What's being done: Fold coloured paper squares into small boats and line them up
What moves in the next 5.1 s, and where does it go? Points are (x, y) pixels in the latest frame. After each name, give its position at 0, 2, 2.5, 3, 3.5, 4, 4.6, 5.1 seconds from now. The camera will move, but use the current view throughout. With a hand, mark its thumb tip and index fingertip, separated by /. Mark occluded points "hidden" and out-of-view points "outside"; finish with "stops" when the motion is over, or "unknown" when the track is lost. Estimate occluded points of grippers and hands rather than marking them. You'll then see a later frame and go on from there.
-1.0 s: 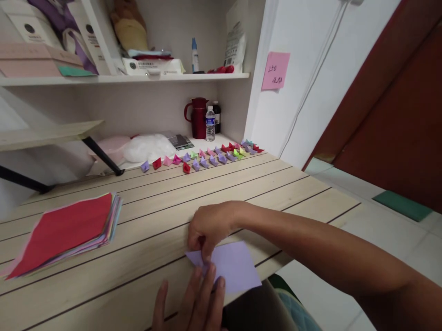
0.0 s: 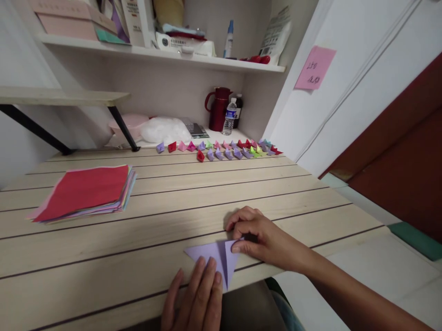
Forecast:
lilac folded paper: (217, 258) (215, 258) (226, 271) (225, 226) (215, 230) (227, 235) (197, 243) (201, 240)
right hand: (230, 250)/(237, 248) (234, 292)/(226, 259) (248, 277)/(251, 285) (244, 225)/(244, 238) (253, 234)/(258, 190) (237, 215)/(242, 224) (227, 226)/(217, 196) (203, 215)/(198, 207)

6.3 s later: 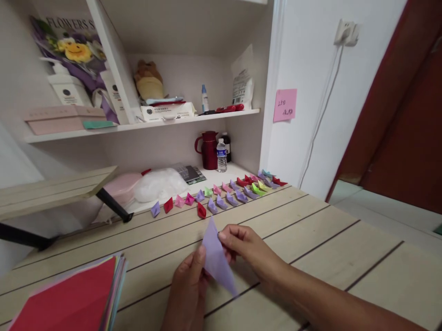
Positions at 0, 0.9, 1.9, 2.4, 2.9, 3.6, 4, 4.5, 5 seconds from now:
lilac folded paper: (217, 258) (214, 257) (227, 270) outside outside outside outside outside outside
left hand: (207, 245)/(216, 250) (202, 246)/(217, 239) (217, 251)/(225, 260) (199, 317)/(193, 297) outside outside outside outside outside
right hand: (219, 233)/(223, 246) (223, 271)/(209, 231) (217, 272)/(224, 256) outside/(235, 319) outside outside outside outside outside

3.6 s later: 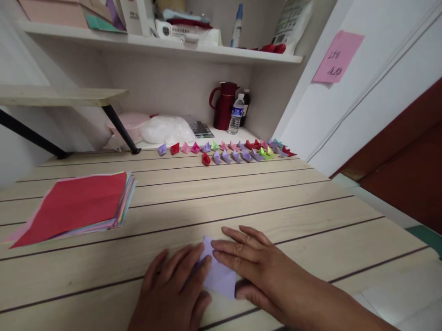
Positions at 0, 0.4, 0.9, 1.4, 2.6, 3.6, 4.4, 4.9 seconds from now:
lilac folded paper: (218, 273) (227, 294) (236, 320) (234, 316) (236, 316) (238, 306) outside outside
left hand: (199, 290)/(208, 265) outside/(227, 291) outside/(225, 297) (213, 305)/(218, 277) outside/(224, 314) outside/(233, 292) unknown
right hand: (239, 293)/(215, 260) outside/(224, 284) outside/(238, 293) (243, 298)/(247, 299) (249, 305)/(242, 297) (241, 314)/(239, 247) outside unknown

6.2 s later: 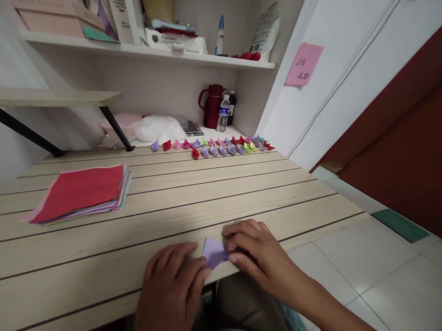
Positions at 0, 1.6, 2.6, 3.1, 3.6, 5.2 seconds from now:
lilac folded paper: (215, 253) (221, 243) (218, 250) (216, 255) (224, 264) hidden
left hand: (200, 272)/(205, 262) (216, 278)/(223, 258) unknown
right hand: (230, 256)/(230, 255) (233, 277)/(225, 241) (261, 267)/(255, 237) (229, 256)/(229, 258) (227, 246)/(228, 254) (227, 277)/(236, 260)

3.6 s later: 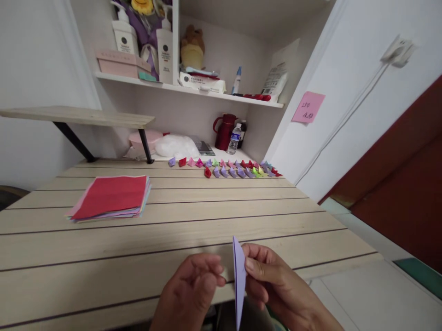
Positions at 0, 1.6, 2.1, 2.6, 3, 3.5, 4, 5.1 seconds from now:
lilac folded paper: (239, 279) hidden (228, 272) (233, 281) (228, 272) (250, 273) (255, 288) (227, 266)
right hand: (243, 261)/(242, 271) (241, 293)/(251, 275) (230, 297)/(232, 262) (245, 277)/(238, 274) (242, 274)/(231, 270) (247, 260)/(257, 268) (251, 270)/(257, 276) (238, 261)/(237, 263)

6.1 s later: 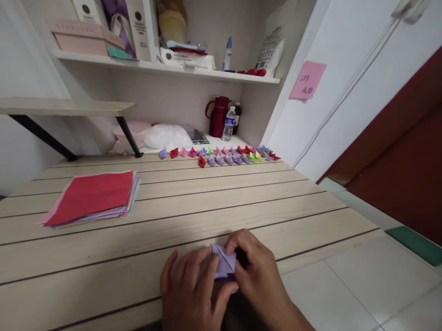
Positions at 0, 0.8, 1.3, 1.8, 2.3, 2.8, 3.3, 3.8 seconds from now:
lilac folded paper: (223, 263) (230, 284) (230, 280) (229, 280) (234, 287) (221, 238) (222, 235) (222, 230)
left hand: (224, 280)/(221, 260) (209, 283)/(217, 263) (212, 275)/(215, 269) (204, 276)/(217, 266) (216, 290)/(229, 281) (211, 243)/(219, 234) (209, 251)/(218, 233) (213, 235)/(222, 228)
right hand: (237, 260)/(230, 257) (241, 300)/(228, 262) (239, 300)/(226, 257) (240, 302)/(227, 259) (249, 301)/(237, 261) (232, 262)/(220, 235) (229, 242)/(223, 231) (228, 233)/(226, 230)

